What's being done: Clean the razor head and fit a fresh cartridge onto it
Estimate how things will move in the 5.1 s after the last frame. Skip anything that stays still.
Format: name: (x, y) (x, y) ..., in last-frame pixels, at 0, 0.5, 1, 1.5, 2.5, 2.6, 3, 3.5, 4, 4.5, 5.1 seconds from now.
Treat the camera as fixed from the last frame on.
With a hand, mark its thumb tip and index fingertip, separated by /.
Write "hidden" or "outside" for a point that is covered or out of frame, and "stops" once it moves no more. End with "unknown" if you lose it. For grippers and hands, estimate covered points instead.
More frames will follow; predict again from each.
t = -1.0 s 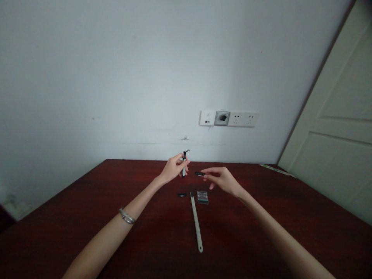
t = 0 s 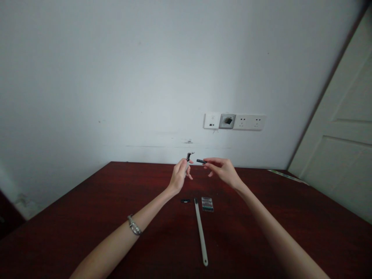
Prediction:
grey and black razor handle: (187, 167) (195, 175) (199, 179) stops
left hand: (187, 160)/(193, 164) (199, 172)/(198, 173) (202, 178)/(200, 179) stops

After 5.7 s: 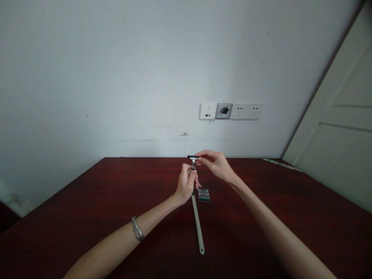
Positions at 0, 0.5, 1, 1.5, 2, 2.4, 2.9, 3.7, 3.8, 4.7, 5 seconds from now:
grey and black razor handle: (193, 172) (193, 171) (193, 171) (187, 165) (189, 166) (192, 167) (192, 168) (192, 167) (191, 166) (195, 168) (197, 174)
black and green razor cartridge: (193, 157) (193, 156) (193, 155) (187, 149) (188, 149) (191, 150) (192, 147) (192, 146) (190, 146) (195, 149) (195, 155)
left hand: (196, 170)/(194, 171) (196, 169)/(193, 171) (196, 169)/(193, 171) (191, 162)/(188, 165) (192, 161)/(189, 163) (196, 162)/(192, 165) (196, 159)/(194, 156) (193, 157)/(194, 159) (193, 157)/(193, 159) (194, 160)/(195, 163) (184, 175)/(182, 177)
right hand: (198, 160)/(195, 157) (199, 159)/(195, 157) (199, 160)/(196, 155) (203, 156)/(201, 156) (191, 180)/(196, 185) (190, 179)/(195, 184) (188, 176)/(192, 185) (192, 174)/(193, 180) (194, 171)/(195, 177) (195, 173)/(198, 180) (196, 178)/(201, 187)

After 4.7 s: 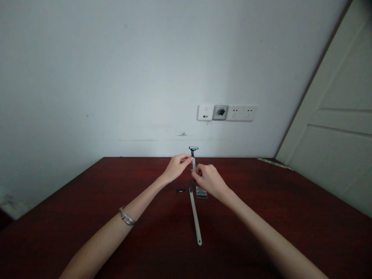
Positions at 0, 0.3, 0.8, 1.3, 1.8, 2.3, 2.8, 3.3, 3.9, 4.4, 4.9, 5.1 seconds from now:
grey and black razor handle: (194, 165) (196, 171) (189, 196) (188, 201) (187, 203) (183, 205) (182, 205) (184, 206) stops
black and green razor cartridge: (194, 148) (194, 153) (186, 176) (185, 183) (184, 184) (182, 189) (181, 189) (185, 190) stops
black and green razor cartridge: (180, 191) (180, 191) (179, 192) (178, 192) (176, 190) (174, 189) (174, 188) (173, 189) (174, 185) (186, 174) (192, 176) (192, 176)
left hand: (193, 158)/(194, 161) (183, 173)/(181, 174) (178, 192)/(177, 190) (176, 191)/(177, 191) (173, 192)/(173, 191) (169, 189)/(170, 190) (169, 190)/(170, 189) (168, 190)/(170, 189) (169, 187)/(171, 185) (181, 176)/(183, 174) (186, 179)/(188, 177) (188, 179)/(190, 178)
right hand: (193, 170)/(197, 177) (194, 175)/(199, 183) (190, 201)/(194, 210) (188, 207)/(192, 214) (187, 210)/(191, 214) (181, 212)/(185, 210) (180, 213)/(185, 213) (181, 213)/(185, 212) (191, 195)/(198, 202) (198, 179)/(194, 173) (195, 180)/(191, 175) (196, 178)/(192, 178)

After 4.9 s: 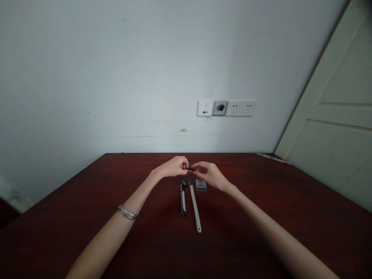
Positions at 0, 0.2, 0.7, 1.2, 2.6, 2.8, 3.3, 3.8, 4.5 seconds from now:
black and green razor cartridge: (191, 169) (191, 169) (193, 166) (193, 165) (203, 178) (203, 182) (202, 183) stops
left hand: (186, 172)/(187, 170) (188, 172)/(189, 171) (189, 168)/(189, 170) (191, 165)/(189, 169) (175, 152)/(177, 157) (172, 153)/(175, 158) (171, 155)/(174, 160) stops
right hand: (194, 172)/(191, 168) (195, 171)/(192, 171) (196, 165)/(195, 167) (196, 164)/(195, 163) (207, 179)/(207, 179) (207, 183)/(207, 183) (206, 184)/(206, 184) (205, 185)/(206, 186) (204, 191)/(201, 173)

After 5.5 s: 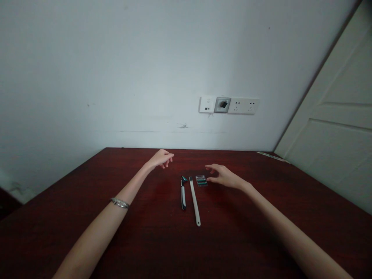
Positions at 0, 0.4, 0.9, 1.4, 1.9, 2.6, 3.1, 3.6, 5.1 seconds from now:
grey and black razor handle: (183, 195) (183, 195) (184, 196) (184, 195) (188, 167) (209, 166) (260, 185) (259, 187) (270, 191)
black and green razor cartridge: (185, 178) (185, 178) (185, 179) (187, 178) (188, 149) (205, 148) (251, 172) (250, 174) (258, 176)
left hand: (175, 156)/(171, 162) (184, 186)/(175, 189) (186, 191)/(178, 192) (187, 189)/(181, 190) (193, 161)/(183, 167) (209, 158)/(201, 168) (195, 169)/(191, 177) (190, 176)/(186, 183) (194, 192)/(189, 195)
right hand: (208, 179)/(204, 167) (208, 175)/(205, 168) (208, 177)/(204, 172) (208, 176)/(203, 172) (198, 171)/(201, 178) (207, 171)/(212, 179) (258, 190)/(264, 198) (259, 191)/(264, 197) (255, 182)/(260, 190)

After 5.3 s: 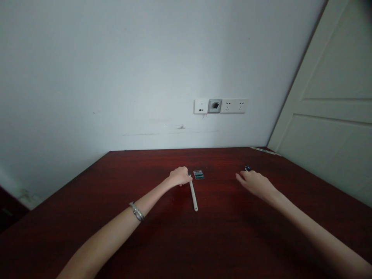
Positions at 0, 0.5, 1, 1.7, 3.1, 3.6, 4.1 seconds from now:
black and green razor cartridge: (199, 176) (199, 176) (199, 176) (199, 176) (201, 175) (201, 175) (219, 177)
clear plastic cartridge case: (199, 175) (199, 175) (199, 175) (199, 175) (200, 174) (200, 174) (220, 176)
long white cleaning brush: (193, 191) (193, 191) (192, 190) (241, 172) (270, 183) (270, 182) hidden
left hand: (190, 179)/(185, 183) (179, 161)/(179, 165) (173, 160)/(176, 161) (186, 166)/(184, 168) (200, 179)/(196, 173) (199, 178)/(196, 172) (217, 183)/(214, 172)
right hand: (237, 175)/(241, 182) (191, 185)/(197, 188) (190, 189)/(193, 189) (239, 170)/(243, 176) (263, 180)/(274, 187) (262, 170)/(269, 175) (230, 184)/(224, 167)

